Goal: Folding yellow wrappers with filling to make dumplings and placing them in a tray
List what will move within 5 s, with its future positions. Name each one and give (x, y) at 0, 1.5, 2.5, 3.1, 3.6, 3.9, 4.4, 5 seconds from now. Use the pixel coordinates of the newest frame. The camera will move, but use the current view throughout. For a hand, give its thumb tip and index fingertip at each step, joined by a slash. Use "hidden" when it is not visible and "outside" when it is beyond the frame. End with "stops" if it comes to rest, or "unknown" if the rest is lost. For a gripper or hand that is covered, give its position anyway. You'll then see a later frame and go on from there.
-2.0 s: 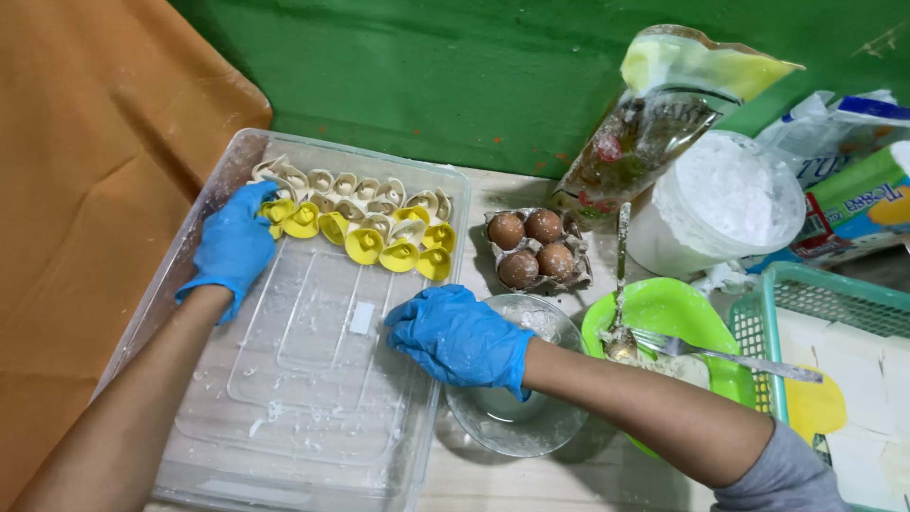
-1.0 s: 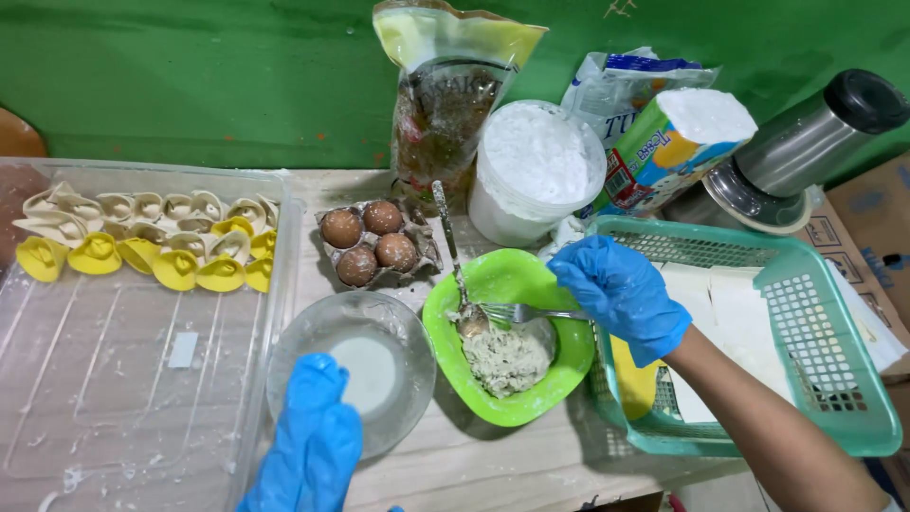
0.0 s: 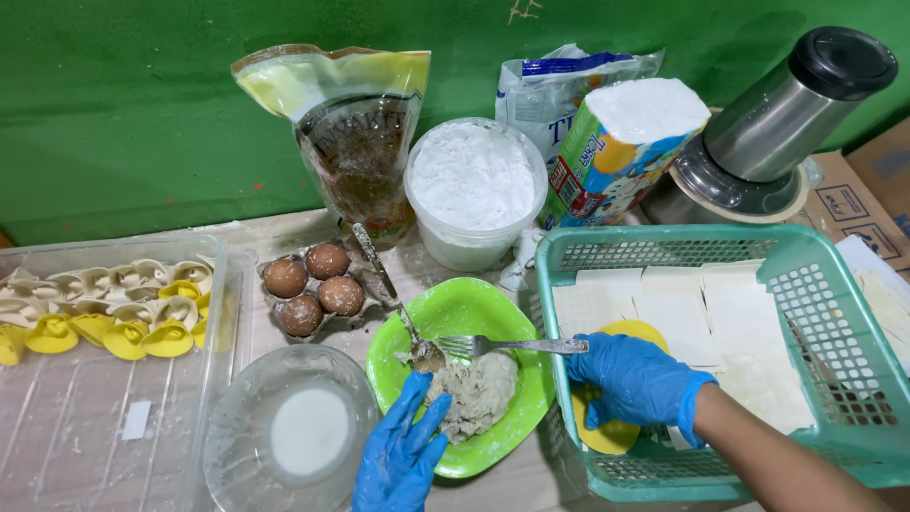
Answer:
left hand: (413, 419)/(415, 380) (418, 454)/(422, 393) (423, 440)/(424, 391) stops
right hand: (595, 423)/(593, 399) (590, 379)/(566, 329) (597, 361)/(572, 340) (600, 359)/(575, 339) (596, 364)/(573, 348) (591, 364)/(569, 344) (589, 361)/(571, 349) (585, 367)/(571, 339)

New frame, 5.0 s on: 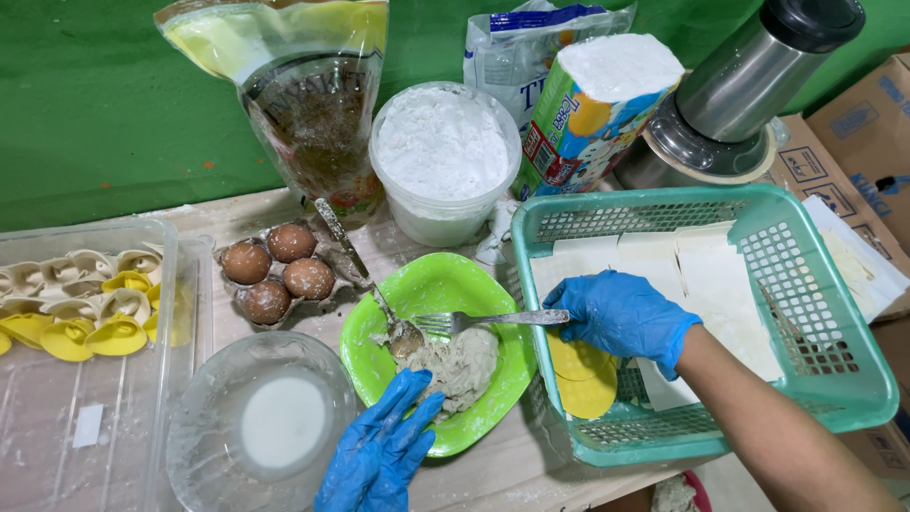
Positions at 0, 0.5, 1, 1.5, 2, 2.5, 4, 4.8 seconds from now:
round yellow wrapper: hidden hidden hidden hidden hidden hidden (577, 340) (587, 318)
right hand: (563, 339)/(548, 311) (573, 342)/(554, 310) (576, 354)/(560, 335) (577, 349)/(568, 328) (576, 346)/(563, 323) (573, 330)/(570, 318) (577, 323)/(563, 318) (593, 296)/(587, 297)

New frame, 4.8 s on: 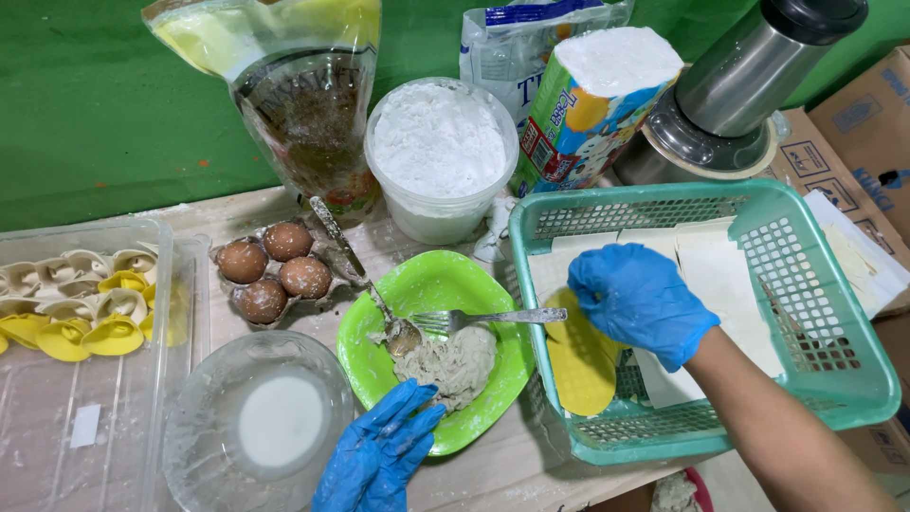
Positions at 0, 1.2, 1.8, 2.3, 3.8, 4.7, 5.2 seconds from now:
round yellow wrapper: (586, 316) (572, 312) (568, 303) (579, 254) (404, 438) (405, 438) (405, 430)
metal fork: (488, 317) (488, 317) (488, 317) (488, 317) (475, 296) (511, 303) (520, 287)
left hand: (406, 433)/(410, 385) (398, 442)/(408, 390) (397, 439)/(408, 391) (399, 438)/(409, 389) (398, 455)/(408, 380) (400, 452)/(408, 384) (401, 443)/(391, 398)
right hand: (592, 293)/(586, 295) (583, 340)/(568, 327) (573, 310)/(561, 309) (609, 251)/(587, 239) (479, 304)/(488, 285) (504, 291)/(501, 318) (489, 289)/(498, 295)

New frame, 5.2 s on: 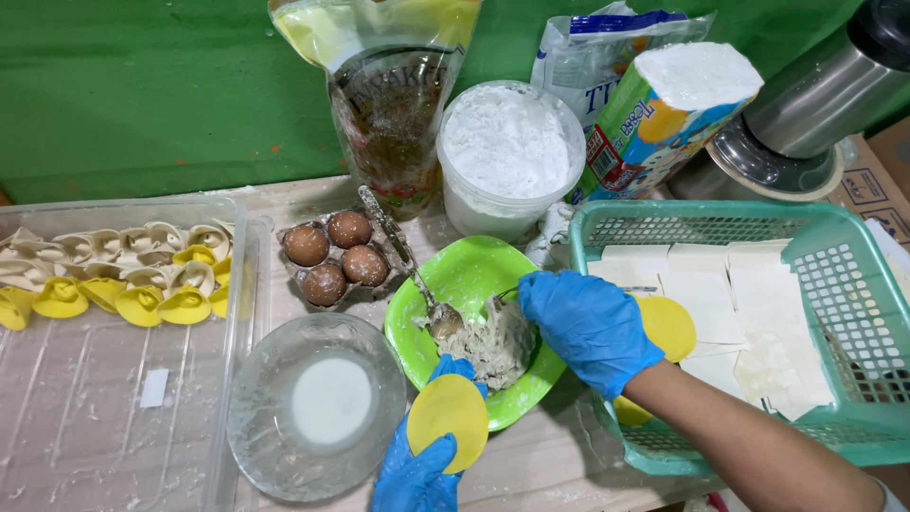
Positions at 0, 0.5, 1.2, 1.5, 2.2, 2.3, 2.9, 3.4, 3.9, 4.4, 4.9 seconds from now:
round yellow wrapper: (448, 422) (448, 425) (466, 443) (466, 443) (452, 433) (451, 430) (452, 431) (449, 427) (447, 424) (447, 425) (434, 428)
metal fork: (569, 292) (559, 283) (574, 301) (565, 317) (570, 320) (567, 320) (580, 297) (571, 318) (572, 295) (566, 318) (548, 300)
green bowl of filling: (478, 333) (477, 335) (490, 363) (491, 365) (491, 365) (491, 365) (487, 357) stops
left hand: (447, 435)/(433, 390) (446, 445)/(445, 377) (464, 451)/(471, 386) (462, 445)/(467, 385) (445, 436)/(451, 379) (442, 431)/(447, 376) (445, 435)/(449, 378) (442, 429)/(446, 378) (439, 424)/(441, 374) (442, 426)/(442, 375) (426, 435)/(425, 369)
right hand: (539, 291)/(548, 298) (527, 293)/(524, 257) (570, 319)/(567, 323) (558, 308)/(547, 327) (574, 329)/(558, 340) (576, 322)/(554, 342) (573, 283)/(564, 310) (556, 321)/(541, 329) (542, 294)/(531, 298) (548, 320)/(531, 328) (495, 328)/(490, 282)

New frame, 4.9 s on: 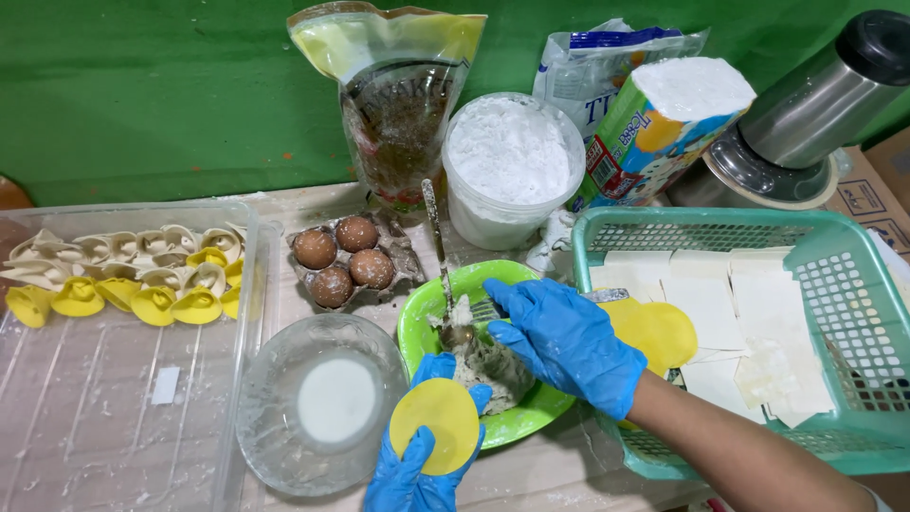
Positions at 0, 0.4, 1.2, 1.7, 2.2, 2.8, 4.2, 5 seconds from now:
round yellow wrapper: (435, 425) (433, 415) (454, 423) (446, 419) (440, 417) (450, 420) (447, 429) (421, 424)
metal fork: (547, 303) (507, 354) (517, 366) (520, 362) (512, 359) (516, 359) (511, 358) (512, 396)
dollop of filling: (461, 311) (458, 408) (469, 429) (457, 422) (449, 421) (461, 425) (464, 431) (438, 419)
left hand: (427, 431)/(427, 369) (421, 417)/(420, 363) (438, 430)/(452, 387) (429, 427)/(441, 394) (421, 424)/(438, 394) (436, 431)/(447, 401) (435, 422)/(449, 397) (415, 410)/(441, 367)
right hand: (496, 330)/(491, 285) (494, 397)/(477, 389) (478, 426)/(513, 408) (466, 414)/(520, 391) (460, 404)/(520, 382) (462, 412)/(532, 381) (462, 404)/(510, 397) (517, 404)/(484, 371)

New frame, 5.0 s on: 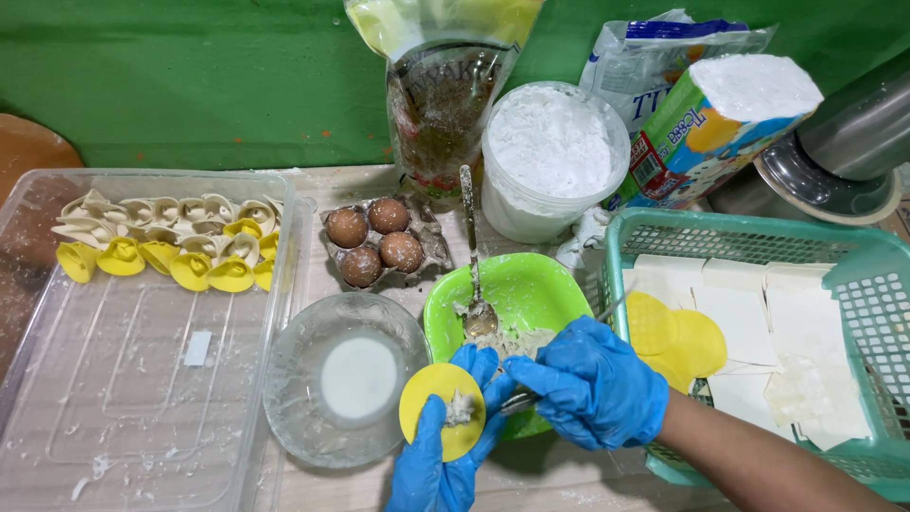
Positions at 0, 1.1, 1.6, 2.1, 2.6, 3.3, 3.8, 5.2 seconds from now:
round yellow wrapper: (442, 411) (444, 406) (449, 410) (452, 414) (289, 451) (322, 374) (367, 385) (391, 400)
metal fork: (540, 393) (594, 308) (575, 308) stops
dollop of filling: (459, 408) (461, 408) (464, 410) (469, 414) (316, 452) (338, 362) (384, 382) hidden
left hand: (438, 397)/(464, 356) (440, 391)/(467, 361) (438, 395)/(473, 368) (446, 405)/(455, 381) (278, 441)/(336, 376) (294, 370)/(328, 318) (371, 375)/(398, 337) (372, 385)/(414, 350)
right hand: (542, 401)/(511, 365) (532, 314)/(556, 318) (517, 334)/(500, 285) (499, 390)/(471, 323) (497, 353)/(510, 368) (405, 362)/(405, 356) (395, 423)/(373, 375) (384, 430)/(372, 419)

